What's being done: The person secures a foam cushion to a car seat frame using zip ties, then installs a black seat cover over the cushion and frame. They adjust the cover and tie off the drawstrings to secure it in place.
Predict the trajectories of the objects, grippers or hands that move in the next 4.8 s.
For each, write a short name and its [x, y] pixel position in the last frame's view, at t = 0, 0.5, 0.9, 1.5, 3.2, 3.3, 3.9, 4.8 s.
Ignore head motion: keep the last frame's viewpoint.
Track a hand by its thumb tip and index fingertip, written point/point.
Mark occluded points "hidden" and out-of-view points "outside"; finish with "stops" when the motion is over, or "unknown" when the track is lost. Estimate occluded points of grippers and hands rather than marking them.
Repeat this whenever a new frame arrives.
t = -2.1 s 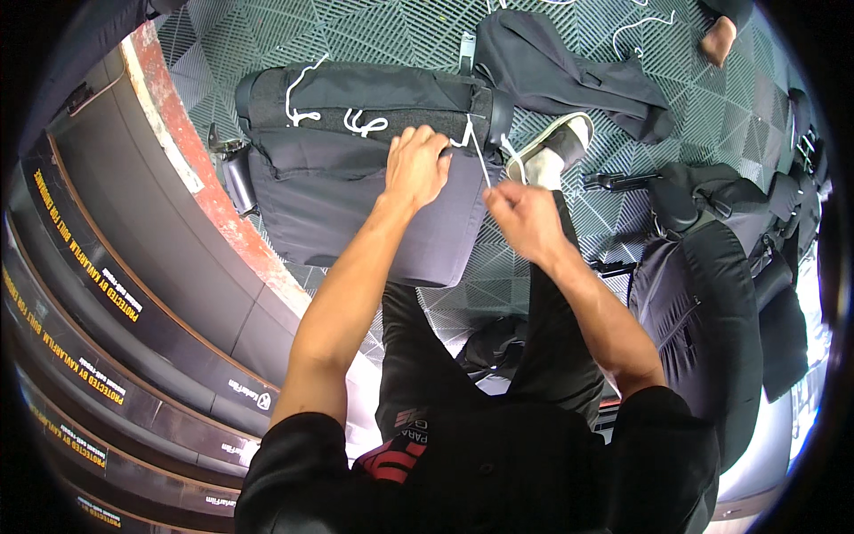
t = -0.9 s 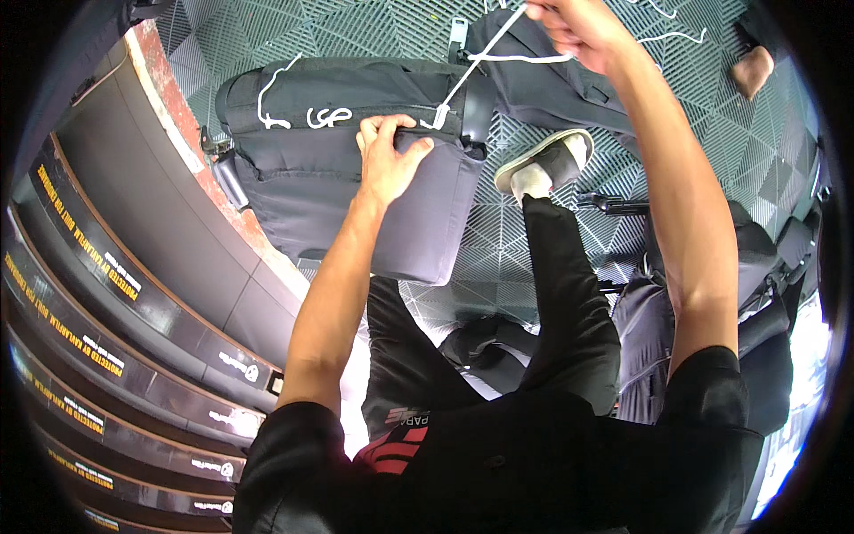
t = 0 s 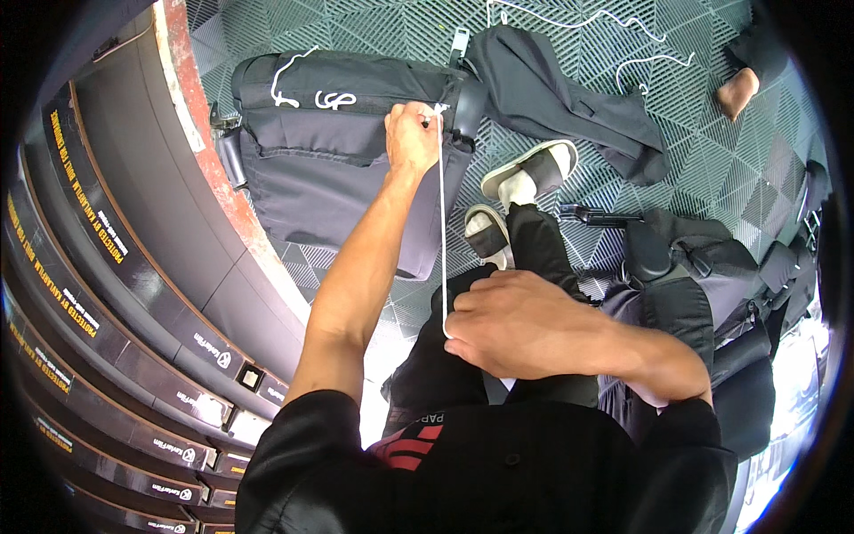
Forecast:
car seat with black cover: [347, 166] [355, 166] [355, 166] [357, 182] [363, 167] [360, 162] [336, 191] [359, 157]
white drawstring: [443, 220] [445, 107] [449, 124] [547, 155] [468, 127] [458, 134] [454, 216] [494, 82]
left hand: [439, 121]/[430, 114] [417, 159]/[408, 146] [436, 156]/[423, 135] [436, 132]/[413, 109] [333, 234]/[318, 234] [332, 241]/[321, 241] [393, 222]/[360, 219] [441, 141]/[426, 119]
right hand: [471, 339]/[480, 327] [527, 63]/[517, 43] [471, 87]/[464, 88] [626, 277]/[624, 239] [522, 107]/[524, 94] [515, 115]/[524, 105] [428, 136]/[424, 125] [544, 29]/[545, 23]

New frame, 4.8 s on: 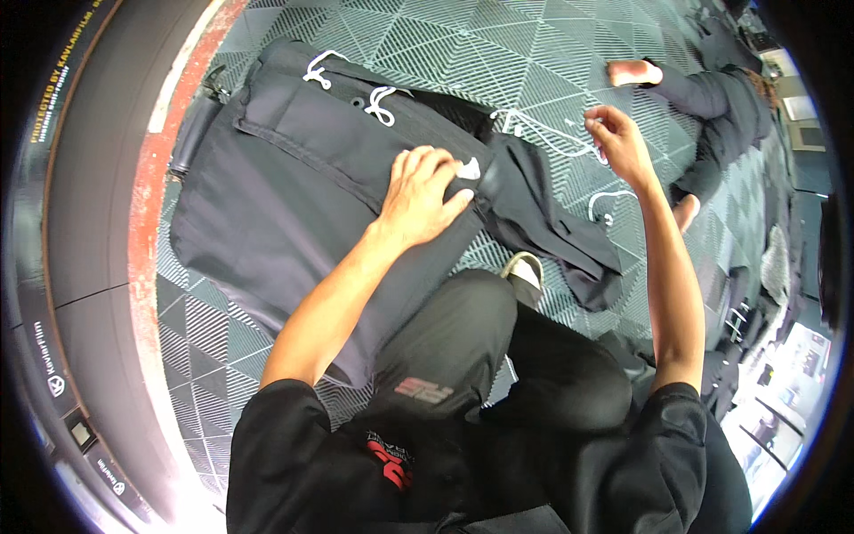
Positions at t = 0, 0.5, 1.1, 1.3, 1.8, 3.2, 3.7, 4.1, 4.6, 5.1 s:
car seat with black cover: [327, 207] [333, 206] [316, 211] [298, 200] [313, 205] stops
white drawstring: [554, 139] [480, 117] stops
white drawstring: hidden [392, 97] [399, 32] [467, 76] [458, 119] [420, 46] stops
white drawstring: [324, 56] [324, 56] [324, 56] [324, 56] [324, 56] [305, 71] [309, 67] [309, 67] [304, 72] [306, 78]
left hand: [463, 194]/[459, 164] [378, 106]/[370, 107] outside [567, 189]/[577, 170] [362, 136]/[353, 123] [297, 81]/[295, 77] [301, 80]/[301, 77] [301, 78]/[299, 73] [294, 84]/[296, 86] [296, 82]/[287, 78]
right hand: [587, 122]/[584, 121] [439, 97]/[432, 85] [387, 89]/[370, 93] [389, 66]/[377, 82] [491, 128]/[478, 105] [320, 71]/[312, 68] [320, 63]/[318, 62] [318, 69]/[316, 68] [316, 73]/[314, 67] [309, 76]/[308, 72]

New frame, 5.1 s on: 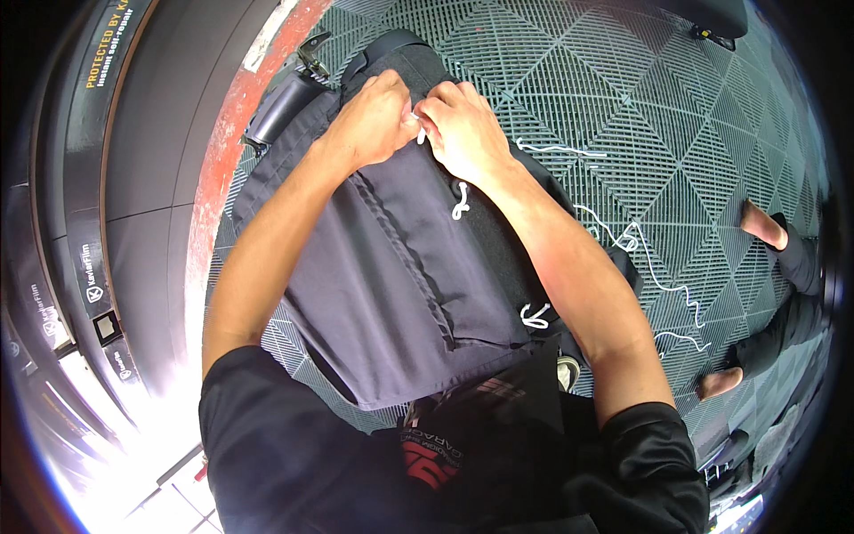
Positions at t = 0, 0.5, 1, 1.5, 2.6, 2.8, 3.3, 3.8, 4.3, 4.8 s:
white drawstring: [418, 123] [416, 117] [407, 113] [412, 114] [413, 107] [422, 108] [399, 112] [395, 113] [463, 34] [408, 130]
left hand: [405, 119]/[395, 109] [403, 127]/[401, 120] [400, 114]/[398, 115] [401, 115]/[400, 105] [398, 112]/[390, 107] [408, 119]/[404, 115] [391, 99]/[394, 105] [385, 107]/[373, 93] [400, 113]/[382, 89] [360, 186]/[359, 151]
right hand: [422, 120]/[423, 112] [428, 123]/[423, 114] [425, 118]/[424, 111] [428, 121]/[422, 112] [431, 109]/[433, 101] [434, 110]/[437, 100] [407, 117]/[404, 100] [414, 115]/[395, 107] outside [507, 122]/[508, 105]

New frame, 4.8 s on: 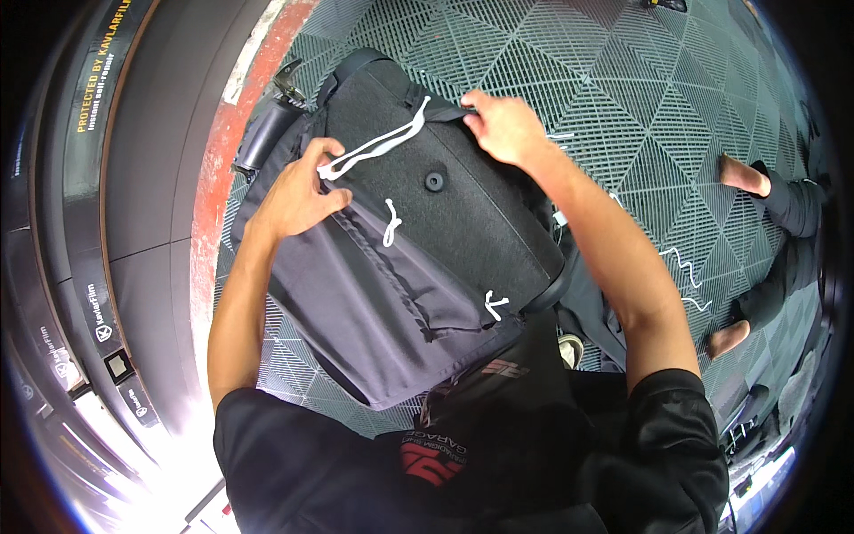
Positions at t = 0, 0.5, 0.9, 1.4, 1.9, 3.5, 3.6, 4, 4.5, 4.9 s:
car seat with black cover: [387, 238] [396, 242] [406, 257] [401, 253] [416, 237] [416, 234] [428, 230] [423, 237] [397, 270] [388, 282]
white drawstring: [380, 140] [425, 126] [425, 126] [425, 126] [425, 126] hidden hidden [379, 99] stops
left hand: [343, 195]/[338, 164] [370, 256]/[377, 202] [377, 295]/[384, 285] [380, 291]/[388, 282] [406, 212]/[401, 190] unknown
right hand: [469, 119]/[468, 104] [583, 85]/[583, 94] [472, 254]/[463, 212] [388, 246]/[366, 208] [470, 169]/[462, 181] [525, 197]/[533, 197] [536, 198]/[541, 200] [525, 242]/[537, 240] [517, 248]/[526, 248] [520, 257]/[528, 255]

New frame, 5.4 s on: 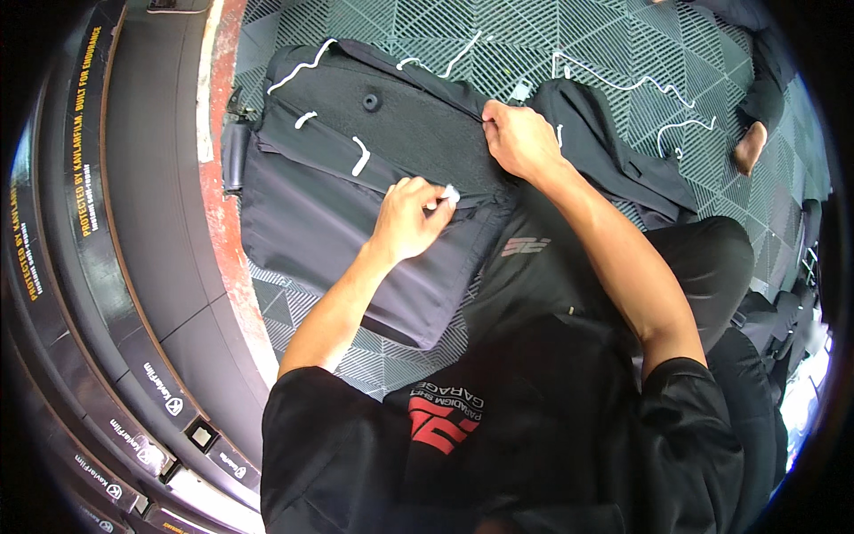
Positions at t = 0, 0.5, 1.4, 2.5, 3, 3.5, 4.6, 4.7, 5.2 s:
white drawstring: [448, 67] [444, 67] [426, 68] [439, 57] [436, 89] [429, 96] [442, 122] [444, 125] [431, 154]
left hand: [442, 198]/[442, 189] [380, 78]/[388, 69] [368, 143]/[361, 159] [346, 117]/[360, 99] [334, 126]/[350, 104] [341, 134]/[345, 135] [367, 111]/[361, 110] [367, 110]/[362, 110] [356, 108]/[358, 111]
right hand: [490, 124]/[491, 116] [488, 132]/[489, 120] [457, 123]/[456, 117] [410, 89]/[407, 76] [377, 131]/[376, 112] [363, 120]/[374, 124] [375, 155]/[390, 161] [374, 166]/[388, 173] [355, 201]/[365, 204]

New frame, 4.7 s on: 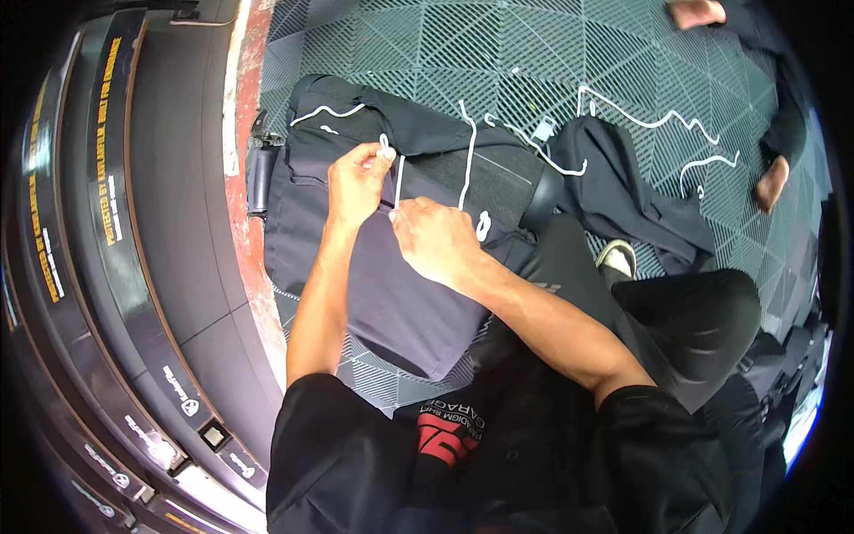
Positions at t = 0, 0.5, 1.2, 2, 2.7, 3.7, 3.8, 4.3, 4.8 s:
car seat with black cover: [395, 227] [398, 228] [399, 226] [405, 239] [406, 256] [384, 226] [396, 214] [376, 212] [338, 150]
white drawstring: [467, 174] [453, 199] [357, 233] [393, 210] [393, 210] [393, 210] [393, 210] hidden hidden
left hand: [392, 152]/[387, 150] [382, 146]/[383, 148] [390, 144]/[378, 152] [331, 235]/[314, 227] [358, 337]/[383, 311] [402, 326]/[412, 302] [416, 317]/[428, 294] [419, 287]/[432, 271] [437, 278]/[449, 268]
right hand: [397, 214]/[410, 219] [377, 245]/[387, 247] [361, 310]/[366, 299] [485, 217]/[490, 198] [490, 147]/[503, 147] [408, 374]/[413, 365] [415, 357]/[419, 349] [364, 348]/[366, 331] [308, 80]/[321, 29]

